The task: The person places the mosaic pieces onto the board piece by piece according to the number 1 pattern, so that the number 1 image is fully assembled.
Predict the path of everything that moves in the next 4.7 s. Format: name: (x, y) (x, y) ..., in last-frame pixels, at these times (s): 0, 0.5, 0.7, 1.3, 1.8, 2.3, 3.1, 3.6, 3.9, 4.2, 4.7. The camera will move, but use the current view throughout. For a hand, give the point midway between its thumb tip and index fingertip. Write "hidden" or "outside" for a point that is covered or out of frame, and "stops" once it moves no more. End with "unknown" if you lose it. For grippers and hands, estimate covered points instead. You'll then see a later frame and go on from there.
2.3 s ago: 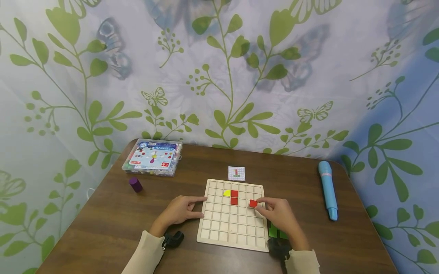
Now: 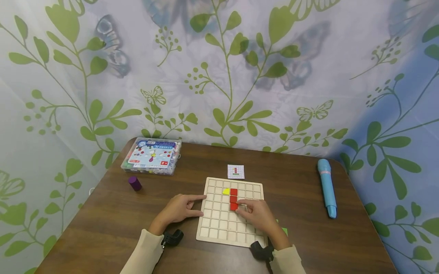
right hand: (239, 209) (238, 209) (238, 209) (238, 209) (238, 210) (238, 210) (259, 205) (270, 213) (278, 221) (283, 227) (291, 236)

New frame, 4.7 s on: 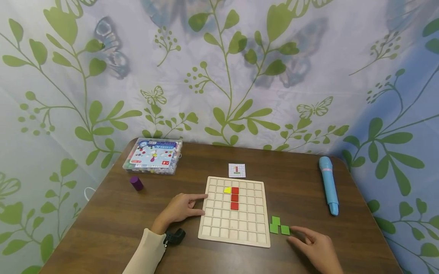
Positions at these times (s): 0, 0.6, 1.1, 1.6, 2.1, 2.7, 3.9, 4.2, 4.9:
green square mosaic tile: (285, 230) (285, 230) (285, 230) (286, 231) (287, 229) (282, 226) (245, 208) (240, 206) (231, 205)
right hand: (293, 234) (292, 233) (292, 233) (292, 233) (293, 232) (288, 229) (250, 211) (245, 210) (236, 208)

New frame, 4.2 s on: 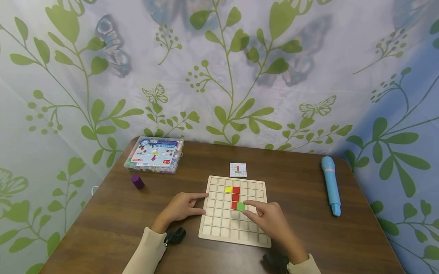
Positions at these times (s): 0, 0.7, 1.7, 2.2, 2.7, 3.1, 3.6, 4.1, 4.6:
green square mosaic tile: (241, 206) (232, 205) (226, 212) stops
right hand: (246, 210) (237, 208) (231, 214) (230, 215) (230, 216) (230, 216) (240, 212) (265, 220) (295, 222)

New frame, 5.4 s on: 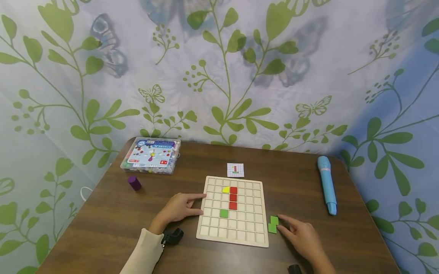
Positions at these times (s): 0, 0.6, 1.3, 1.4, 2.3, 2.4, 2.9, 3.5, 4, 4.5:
green square mosaic tile: (274, 220) (274, 220) (274, 219) (275, 218) (269, 211) (267, 211) (246, 210) (233, 213) stops
right hand: (281, 222) (281, 222) (282, 221) (282, 220) (276, 215) (273, 214) (252, 213) (239, 214) stops

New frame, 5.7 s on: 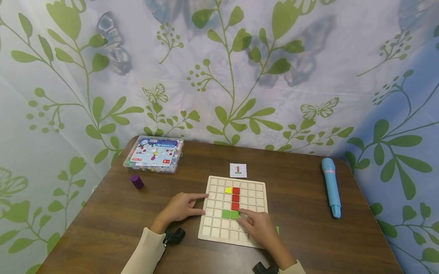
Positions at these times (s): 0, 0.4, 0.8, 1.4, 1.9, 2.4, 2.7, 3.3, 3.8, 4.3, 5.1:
right hand: (240, 217) (240, 217) (247, 214) (264, 220) (274, 225) (282, 230) (280, 232) (281, 233) (281, 234) (281, 233) (281, 230)

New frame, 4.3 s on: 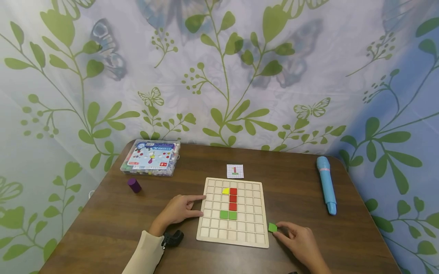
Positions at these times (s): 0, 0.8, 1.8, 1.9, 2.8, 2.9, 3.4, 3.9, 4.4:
green square mosaic tile: (272, 228) (272, 224) (253, 217) (250, 217) (244, 214) stops
right hand: (279, 232) (278, 228) (258, 219) (256, 220) (248, 217) stops

